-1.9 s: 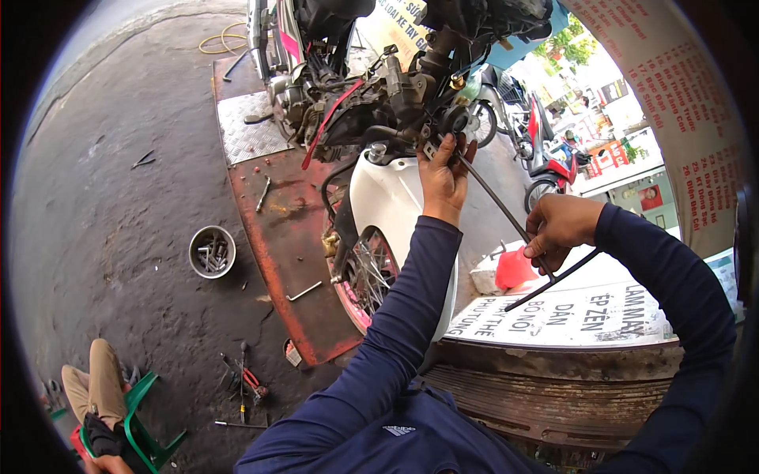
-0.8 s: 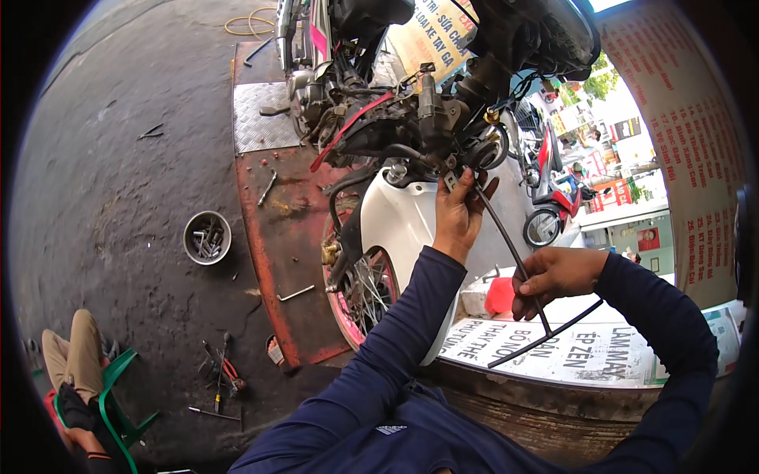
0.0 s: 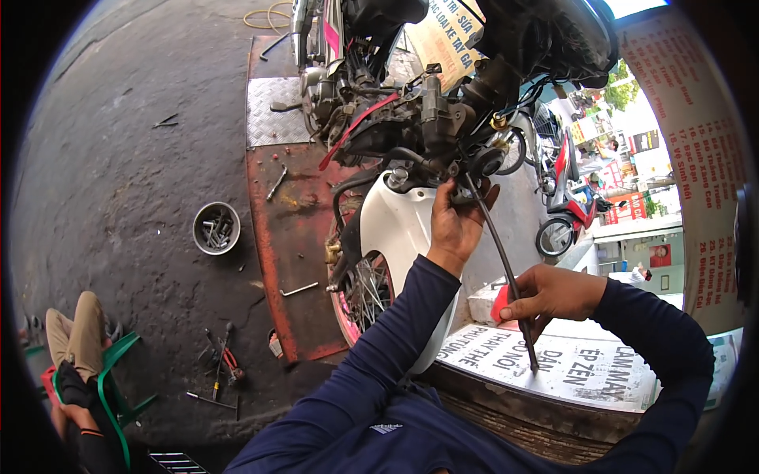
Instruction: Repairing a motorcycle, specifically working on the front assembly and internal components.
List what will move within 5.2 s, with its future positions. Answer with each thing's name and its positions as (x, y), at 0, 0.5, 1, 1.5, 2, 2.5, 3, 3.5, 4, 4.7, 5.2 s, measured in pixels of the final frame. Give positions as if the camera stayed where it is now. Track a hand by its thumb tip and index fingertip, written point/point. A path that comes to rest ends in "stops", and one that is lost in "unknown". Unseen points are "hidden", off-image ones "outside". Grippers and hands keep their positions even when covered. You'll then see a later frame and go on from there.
T-handle socket wrench: (506, 270) (511, 272) (507, 273) (513, 286) (494, 164) (494, 167) (499, 154) (499, 147) (511, 147) (514, 165) (453, 202)
round black horn: (486, 162) (486, 162) (486, 162) (486, 162) (481, 175) (480, 179) (479, 183) (479, 183) (485, 178) (500, 200) (466, 219)
small metal bracket: (454, 173) (452, 175) (450, 179) (456, 188) (445, 196) (439, 198) (440, 199) (438, 200) (440, 207) (438, 204) (421, 206)
left hand: (452, 179)/(463, 169) (467, 181)/(461, 166) (466, 185)/(459, 169) (457, 174)/(460, 170) (445, 173)/(446, 170) (441, 177)/(445, 175) (442, 180)/(447, 179) (442, 180)/(448, 178) (443, 193)/(446, 192) (439, 190)/(442, 190) (420, 174)/(430, 186)
right hand: (508, 312)/(513, 317) (511, 302)/(511, 308) (517, 280)/(497, 280) (516, 297)/(517, 304) (475, 187)/(490, 148) (474, 184)/(483, 161) (476, 190)/(477, 165) (480, 189)/(477, 166) (483, 186)/(488, 165) (496, 198)/(493, 179) (464, 223)/(453, 201)

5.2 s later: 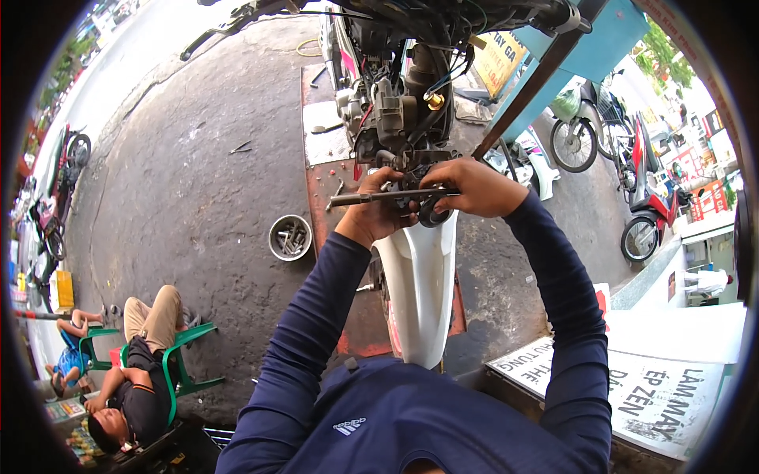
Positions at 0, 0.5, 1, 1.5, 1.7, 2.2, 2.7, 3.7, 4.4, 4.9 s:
T-handle socket wrench: (427, 193) (411, 169) (415, 163) (442, 170) (420, 202) (470, 146) (482, 99) (444, 104) (515, 246) (507, 237)
round black horn: (434, 209) (430, 216) (437, 218) (444, 221) (442, 218) (445, 184) (445, 143) (426, 154) (427, 146) (435, 145)
small metal bracket: (403, 201) (400, 195) (409, 194) (411, 194) (402, 194) (410, 192) (422, 190) (434, 180) hidden hidden
left hand: (397, 171)/(411, 181) (400, 171)/(414, 178) (405, 172)/(421, 178) (407, 175)/(412, 177) (399, 175)/(400, 179) (406, 176)/(408, 176) (420, 180)/(421, 180) (427, 164)/(416, 164) (434, 161)/(428, 157) (423, 163)/(433, 159)
right hand: (441, 213)/(428, 192) (416, 188)/(416, 176) (422, 179)/(425, 171) (438, 202)/(434, 184) (446, 228)/(426, 202) (457, 174)/(454, 164) (458, 124)/(456, 120) (432, 120)/(437, 108) (513, 247)/(501, 223) (501, 238)/(490, 218)

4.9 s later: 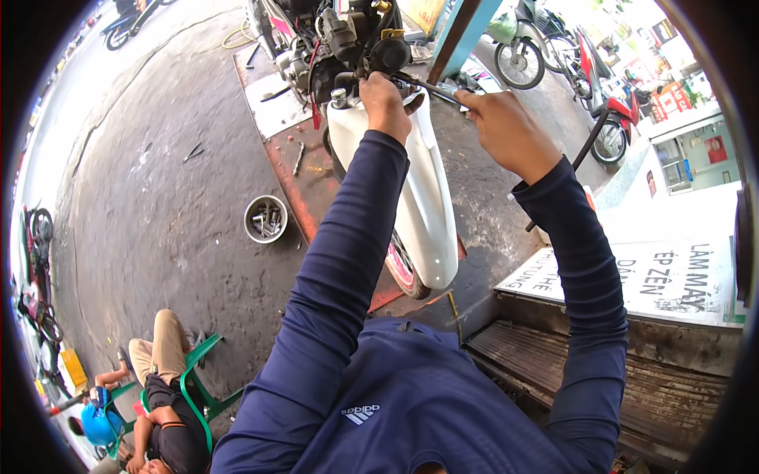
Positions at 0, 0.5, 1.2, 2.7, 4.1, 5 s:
T-handle socket wrench: (486, 111) (468, 124) (479, 133) (468, 113) (473, 138) (412, 146)
round black horn: (390, 55) (402, 58) (421, 57) hidden (407, 45) (396, 46)
left hand: (382, 74)/(391, 69) (379, 76)/(392, 67) (408, 73)/(407, 68) (411, 34)/(400, 14) (403, 57)/(418, 18) (386, 58)/(388, 21)
right hand: (481, 112)/(463, 100) (462, 124)/(455, 114) (475, 134)/(477, 123) (467, 113)/(460, 95) (437, 101)/(439, 119) (415, 98)/(398, 105)

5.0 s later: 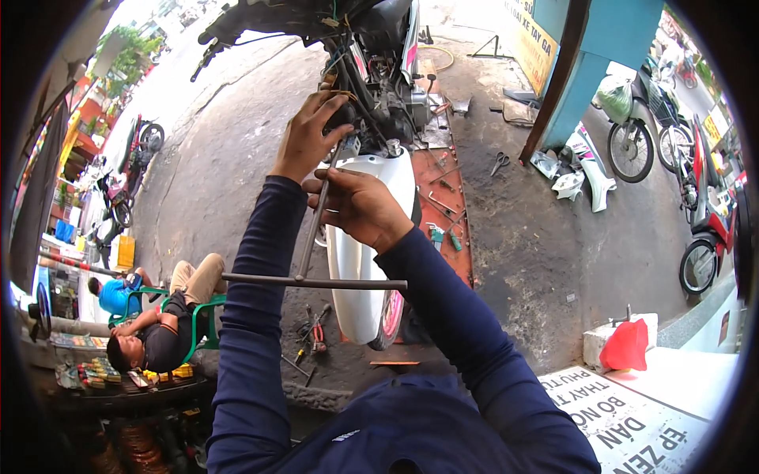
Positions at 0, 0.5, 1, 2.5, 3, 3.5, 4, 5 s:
T-handle socket wrench: (320, 211) (314, 205) (355, 215) (342, 205) (350, 213) (346, 214) (337, 221) (323, 224)
round black horn: (339, 117) (342, 115) (342, 115) (342, 115) (342, 115) (342, 115) (368, 121) hidden
left hand: (348, 125)/(344, 91) (330, 156)/(319, 139) (332, 172)/(336, 159) (366, 151)/(377, 139) (356, 154)/(369, 140) (347, 154)/(362, 144) (348, 123)/(380, 113) (345, 138)/(371, 139)
right hand: (336, 170)/(320, 174) (331, 168)/(317, 167) (348, 162)/(324, 171) (333, 228)/(348, 223) (334, 228)/(355, 231) (335, 226)/(353, 226) (334, 220)/(346, 217) (318, 228)/(329, 218)

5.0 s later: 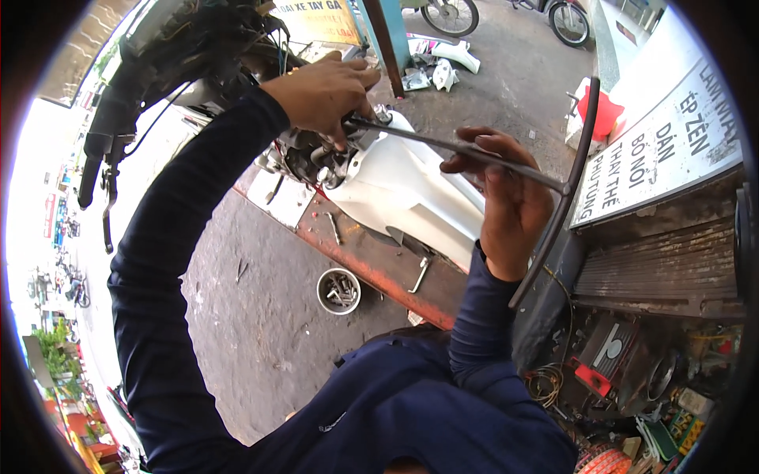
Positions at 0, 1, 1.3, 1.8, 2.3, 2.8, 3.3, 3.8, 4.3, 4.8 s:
T-handle socket wrench: (486, 156) (489, 171) (487, 153) (464, 208) (480, 174) (476, 176) (493, 154) (487, 156) (473, 158) (479, 158)
right hand: (484, 169)/(488, 143) (532, 196)/(552, 203) (561, 121)/(519, 139) (524, 224)/(520, 197) (549, 203)/(547, 192) (569, 223)/(551, 206) (564, 170)/(571, 167) (576, 196)/(563, 165) (518, 174)/(523, 168) (523, 155)/(539, 168)

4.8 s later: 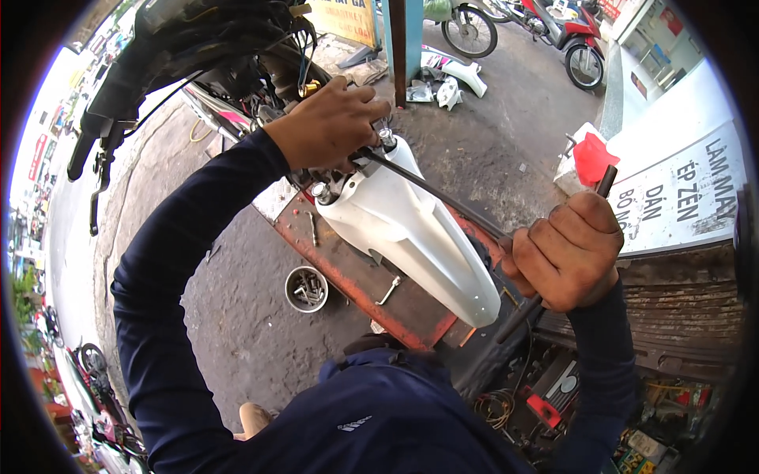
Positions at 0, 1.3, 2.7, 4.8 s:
T-handle socket wrench: (480, 222) (571, 299) (550, 180) (499, 220)
left hand: (346, 166)/(377, 141) (318, 98)/(310, 94) (376, 191)/(336, 214) (365, 143)/(299, 153)
right hand: (521, 228)/(532, 244) (575, 303)/(576, 306) (554, 180)/(560, 185) (496, 227)/(516, 241)

